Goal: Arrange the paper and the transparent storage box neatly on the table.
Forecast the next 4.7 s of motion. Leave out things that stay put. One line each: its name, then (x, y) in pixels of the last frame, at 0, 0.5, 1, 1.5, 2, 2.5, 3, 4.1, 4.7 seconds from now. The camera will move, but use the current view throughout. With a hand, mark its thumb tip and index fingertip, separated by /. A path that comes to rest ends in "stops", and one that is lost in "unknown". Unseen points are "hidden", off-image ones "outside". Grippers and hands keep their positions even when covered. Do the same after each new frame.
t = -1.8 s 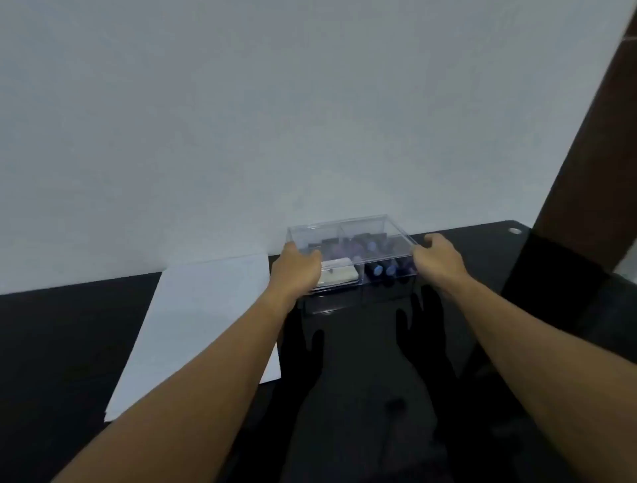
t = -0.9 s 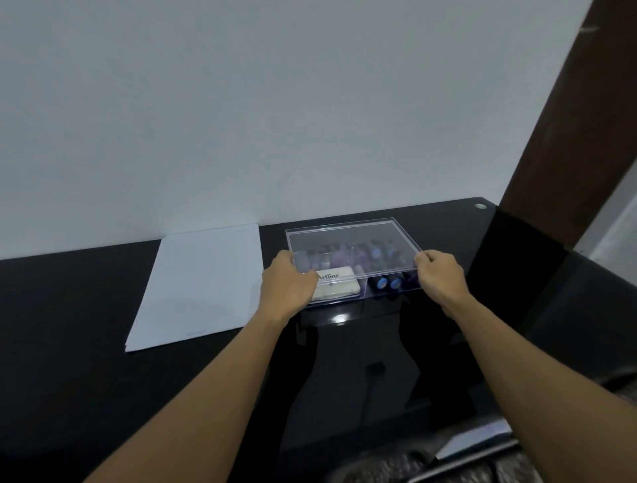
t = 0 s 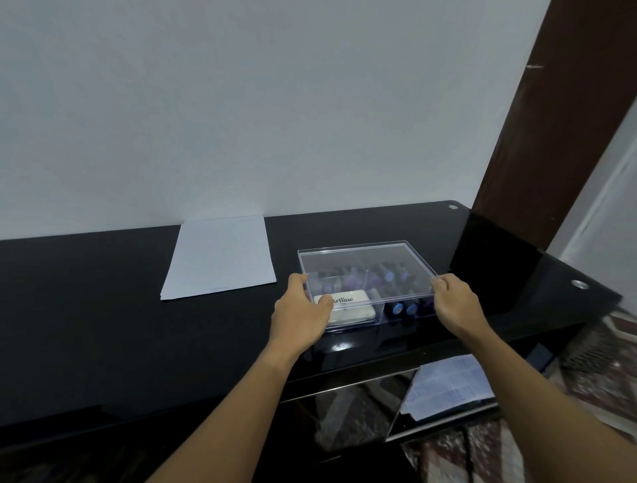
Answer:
clear plastic storage box: (368, 290) (379, 299) (385, 300) stops
clear plastic box lid: (367, 272) (378, 280) (383, 281) stops
stack of white paper: (221, 254) (221, 254) (221, 254) (221, 254) (221, 253) (223, 256) (223, 270) (227, 324) (231, 326)
white Artline ink pad box: (345, 307) (357, 319) stops
left hand: (327, 294)/(315, 277) (343, 307)/(325, 287) (294, 282)/(288, 275) (166, 272)/(157, 276) (168, 277)/(165, 275) (178, 271)/(179, 269) (158, 301)/(161, 297) (183, 403)/(178, 372) (185, 414)/(169, 372)
right hand: (440, 278)/(433, 286) (459, 288)/(448, 293) (400, 266)/(399, 253) (262, 255)/(261, 262) (265, 263)/(264, 266) (260, 262)/(261, 264) (269, 279)/(269, 274) (264, 380)/(265, 359) (276, 392)/(281, 359)

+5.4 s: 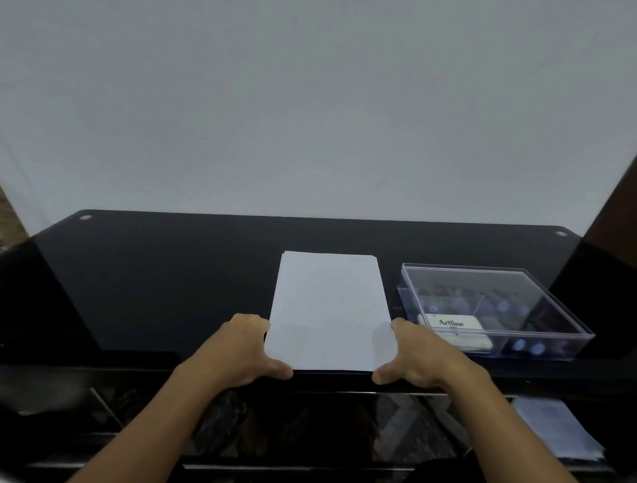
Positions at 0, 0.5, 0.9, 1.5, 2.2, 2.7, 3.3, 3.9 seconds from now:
clear plastic box lid: (488, 297) (488, 297) (488, 297) (485, 297) (482, 297) (471, 249) (308, 247) (228, 263)
left hand: (294, 371)/(271, 351) (296, 373)/(278, 342) (335, 288)/(319, 276) (430, 279)/(424, 289) (416, 291)/(420, 300) (400, 239)/(418, 242) (226, 242)/(233, 248) (163, 262)/(171, 265)
right hand: (373, 377)/(387, 337) (374, 374)/(388, 333) (389, 318)/(398, 315) (549, 295)/(554, 305) (559, 306)/(543, 305) (571, 248)/(550, 251) (390, 241)/(379, 246) (299, 277)/(302, 264)

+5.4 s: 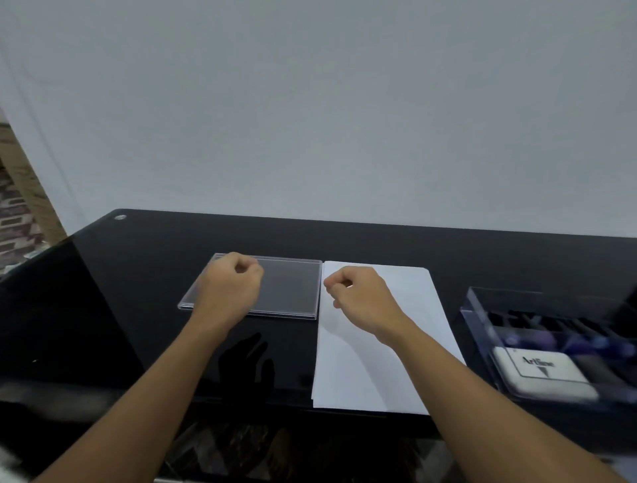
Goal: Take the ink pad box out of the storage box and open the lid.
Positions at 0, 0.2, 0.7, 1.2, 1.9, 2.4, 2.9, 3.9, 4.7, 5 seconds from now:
white Artline ink pad box: (543, 372) (543, 372) (543, 372) (543, 372) (543, 372) (541, 383) (542, 369) (419, 301) (287, 336) (282, 336)
left hand: (252, 262)/(260, 265) (316, 266)/(322, 266) (490, 290)/(497, 292) (537, 354)/(516, 346) (535, 366)/(506, 344) (520, 361)/(496, 343) (547, 372)/(513, 356) (389, 297)/(392, 289) (256, 325)/(260, 316) (252, 321)/(256, 317)
right hand: (336, 282)/(324, 285) (373, 288)/(359, 290) (539, 323)/(520, 332) (602, 341)/(614, 361) (581, 361)/(588, 363) (545, 366)/(563, 374) (580, 339)/(599, 347) (458, 292)/(456, 272) (299, 362)/(305, 318) (289, 361)/(299, 318)

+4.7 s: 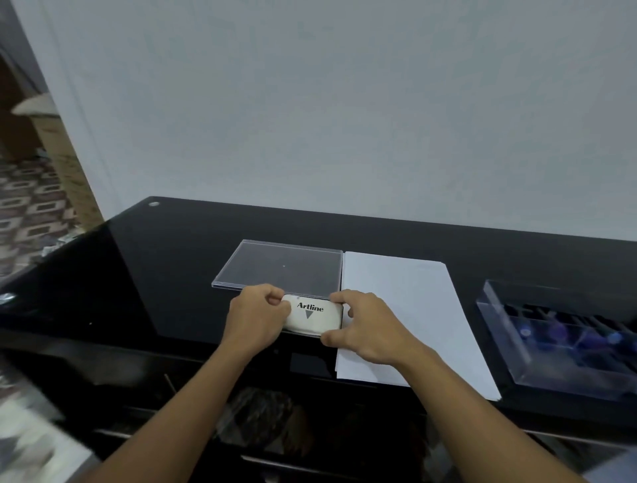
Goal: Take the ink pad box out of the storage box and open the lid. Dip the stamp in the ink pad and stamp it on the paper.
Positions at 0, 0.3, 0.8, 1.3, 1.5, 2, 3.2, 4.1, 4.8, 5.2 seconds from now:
left hand: (282, 303)/(286, 296) (279, 300)/(282, 297) (277, 307)/(284, 303) (268, 285)/(278, 306) (266, 284)/(283, 297) (267, 289)/(276, 308) (292, 283)/(294, 286) (521, 273)/(524, 268) (496, 295)/(499, 283) (496, 296)/(499, 285)
right hand: (323, 336)/(327, 298) (312, 336)/(321, 299) (321, 330)/(329, 296) (323, 313)/(331, 299) (330, 277)/(339, 293) (352, 289)/(343, 293) (364, 300)/(355, 295) (582, 289)/(565, 289) (531, 312)/(510, 316) (528, 310)/(522, 322)

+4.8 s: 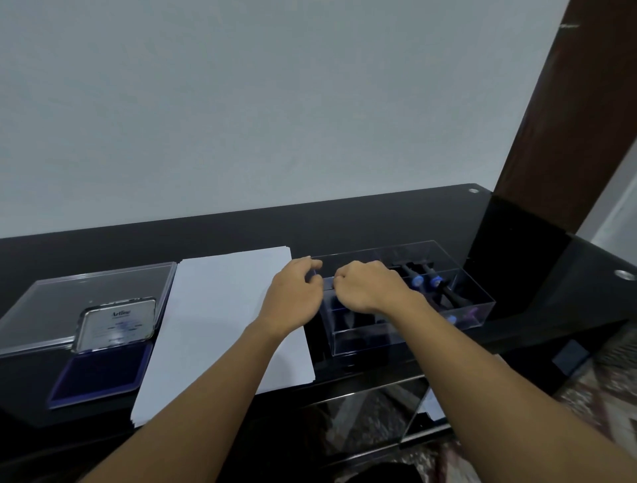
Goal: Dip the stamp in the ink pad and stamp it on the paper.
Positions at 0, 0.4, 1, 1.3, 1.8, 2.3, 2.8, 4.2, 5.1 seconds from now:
black stamp with blue-tipped handle: hidden hidden (348, 255) (325, 255) (220, 285) (140, 316) (97, 341) hidden hidden
left hand: (313, 273)/(319, 259) (312, 274)/(320, 260) (285, 260)/(294, 241) (252, 257)/(266, 239) (125, 296)/(143, 283) (44, 334)/(58, 325) (40, 363)/(53, 336) (36, 365)/(46, 335) (36, 365)/(46, 335)
right hand: (343, 280)/(336, 287) (340, 279)/(345, 290) (352, 259)/(344, 259) (333, 263)/(328, 257) (224, 293)/(211, 291) (122, 315)/(122, 319) (73, 353)/(81, 348) (61, 355)/(71, 351) (43, 344)/(65, 347)

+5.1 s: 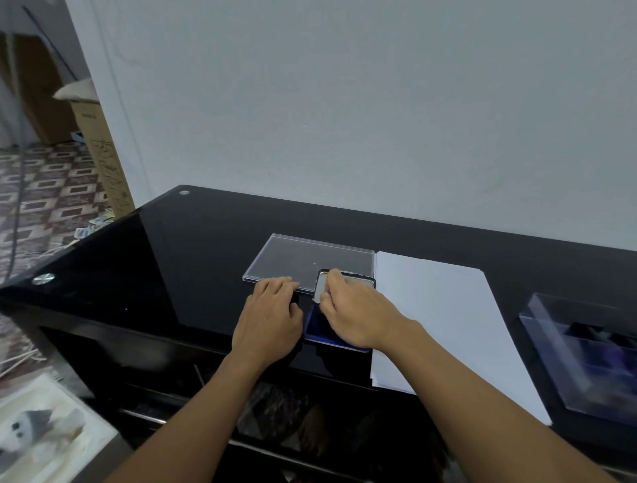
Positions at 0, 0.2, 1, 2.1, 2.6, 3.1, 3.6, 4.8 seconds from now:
black stamp with blue-tipped handle: hidden hidden (364, 276) (392, 246) (387, 249) (386, 249) (386, 249) (419, 237)
left hand: (293, 301)/(297, 280) (293, 301)/(297, 280) (307, 279)/(312, 269) (364, 248)/(361, 252) (363, 252)/(358, 255) (363, 253)/(359, 253) (364, 252)/(359, 252) (363, 232)/(360, 222)
right hand: (320, 289)/(329, 297) (320, 290)/(329, 299) (363, 263)/(363, 268) (389, 239)/(394, 243) (387, 243)/(392, 246) (387, 244)/(392, 247) (387, 244)/(392, 247) (416, 229)/(417, 232)

